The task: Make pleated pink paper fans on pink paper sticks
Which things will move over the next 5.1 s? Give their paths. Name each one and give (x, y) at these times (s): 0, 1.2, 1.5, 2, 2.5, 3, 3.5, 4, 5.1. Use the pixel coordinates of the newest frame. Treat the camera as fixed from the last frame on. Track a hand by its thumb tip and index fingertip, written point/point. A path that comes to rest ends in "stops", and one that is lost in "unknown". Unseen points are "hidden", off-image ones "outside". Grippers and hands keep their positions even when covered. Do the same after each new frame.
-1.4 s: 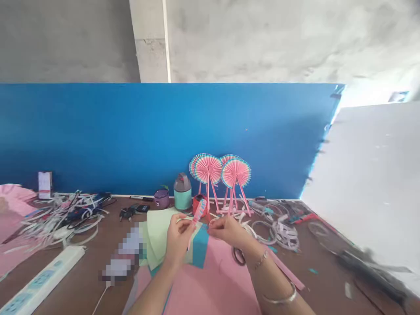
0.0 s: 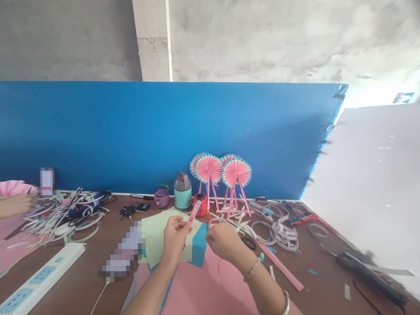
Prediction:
pleated pink paper fan with teal edge: (191, 220) (216, 246) (224, 255) (194, 216) (211, 239) (222, 249) (195, 220) (192, 222) (201, 231)
left hand: (190, 222)/(182, 220) (205, 242)/(216, 229) (212, 254)/(223, 246) (188, 220)/(181, 213) (198, 232)/(206, 221) (210, 251)/(220, 241) (199, 222)/(198, 221) (193, 220)/(195, 216) (201, 229)/(204, 229)
right hand: (216, 240)/(215, 249) (216, 218)/(213, 226) (223, 224)/(225, 231) (212, 235)/(215, 246) (216, 223)/(217, 238) (222, 226)/(224, 231) (213, 222)/(214, 228) (201, 225)/(202, 236) (205, 229)/(206, 233)

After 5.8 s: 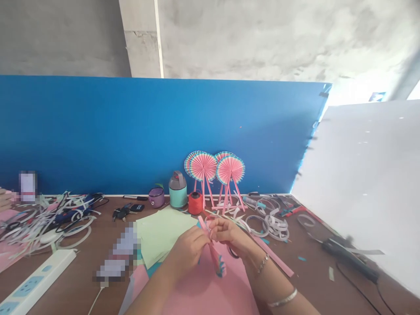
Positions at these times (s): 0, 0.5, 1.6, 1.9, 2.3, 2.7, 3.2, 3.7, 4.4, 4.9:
pleated pink paper fan with teal edge: (211, 245) (217, 253) (214, 263) (212, 262) (213, 263) (213, 263) (212, 266) (211, 262) (210, 259) (212, 256)
left hand: (205, 242)/(216, 247) (213, 250)/(213, 259) (204, 248)/(203, 253) (205, 255)/(205, 259) (201, 256)/(204, 262) (204, 257)/(206, 258) (204, 265)/(208, 267) (202, 259)/(207, 262) (202, 254)/(205, 257) (207, 253)/(209, 257)
right hand: (213, 241)/(210, 231) (216, 246)/(215, 248) (209, 247)/(210, 258) (208, 252)/(211, 257) (212, 259)/(211, 258) (211, 260)/(211, 257) (215, 261)/(208, 262) (219, 257)/(212, 258) (219, 257)/(210, 258) (220, 250)/(213, 250)

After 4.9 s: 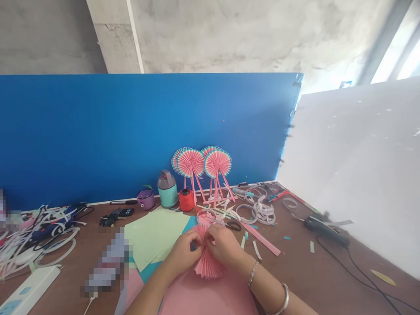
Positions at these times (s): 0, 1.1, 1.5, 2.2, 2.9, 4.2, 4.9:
pleated pink paper fan with teal edge: (205, 249) (208, 250) (210, 252) (213, 256) (213, 253) (207, 247) (204, 253)
left hand: (200, 246)/(202, 250) (200, 242)/(203, 246) (196, 246)/(200, 251) (203, 254)/(207, 256) (200, 254)/(201, 257) (203, 235)/(198, 241) (191, 250)/(199, 251)
right hand: (212, 241)/(206, 242) (210, 242)/(204, 244) (219, 243)/(215, 246) (218, 249)/(214, 252) (226, 248)/(223, 252) (210, 237)/(207, 232) (208, 242)/(208, 241)

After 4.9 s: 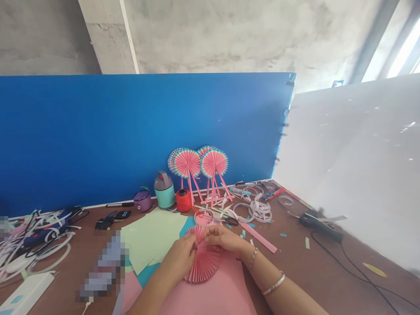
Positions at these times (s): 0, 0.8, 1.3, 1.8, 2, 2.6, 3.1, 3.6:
pleated pink paper fan with teal edge: (201, 253) (199, 251) (200, 261) (204, 261) (203, 261) (200, 254) (199, 252) (203, 259)
left hand: (189, 251)/(197, 251) (198, 246)/(192, 254) unknown
right hand: (205, 243)/(206, 241) (203, 247)/(201, 246) (203, 260)/(197, 260) (207, 231)/(204, 230) (206, 232)/(203, 232) (204, 238)/(211, 245) (205, 238)/(213, 245) (204, 227)/(199, 233)

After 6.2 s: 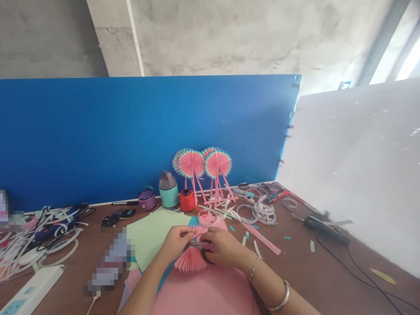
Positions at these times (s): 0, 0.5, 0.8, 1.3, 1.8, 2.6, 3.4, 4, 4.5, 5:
black-handled scissors: (202, 245) (202, 246) (202, 247) (202, 247) (201, 247) (202, 247) (201, 248) (218, 234) (222, 222) (221, 225)
left hand: (196, 233)/(200, 237) (196, 236)/(199, 241) (195, 236)/(198, 241) (196, 237)/(199, 242) (196, 236)/(199, 242) (196, 237)/(198, 244) (194, 236)/(194, 241) (180, 221)/(178, 209) (168, 220)/(172, 216) (190, 248)/(195, 248)
right hand: (209, 252)/(203, 249) (209, 253)/(201, 247) (210, 255)/(204, 252) (208, 254)/(200, 248) (208, 254)/(199, 247) (209, 254)/(201, 249) (212, 255)/(205, 252) (228, 241)/(221, 234) (228, 229)/(226, 224) (227, 232)/(224, 223)

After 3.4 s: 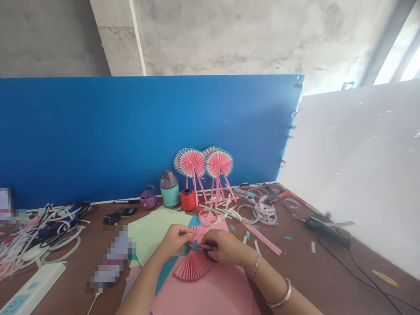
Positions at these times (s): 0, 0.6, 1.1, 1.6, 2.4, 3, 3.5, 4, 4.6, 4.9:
pleated pink paper fan with teal edge: (192, 251) (191, 251) (191, 251) (196, 247) (193, 230) (195, 229) (198, 234) (199, 236) stops
black-handled scissors: (202, 247) (219, 233) (223, 222) (222, 224) hidden hidden (234, 228) stops
left hand: (195, 235)/(195, 240) (181, 220)/(179, 208) (169, 219)/(173, 215) (191, 247)/(196, 247) (195, 227)/(196, 225) (197, 227)/(198, 222) (201, 233)/(202, 232) (203, 236)/(201, 237) stops
right hand: (212, 254)/(205, 251) (229, 240)/(222, 234) (229, 228)/(227, 224) (227, 232)/(225, 223) (208, 234)/(205, 232) (214, 231)/(209, 222) (211, 237)/(204, 227) (211, 238)/(205, 233) (210, 238)/(203, 234) (207, 239)/(202, 237)

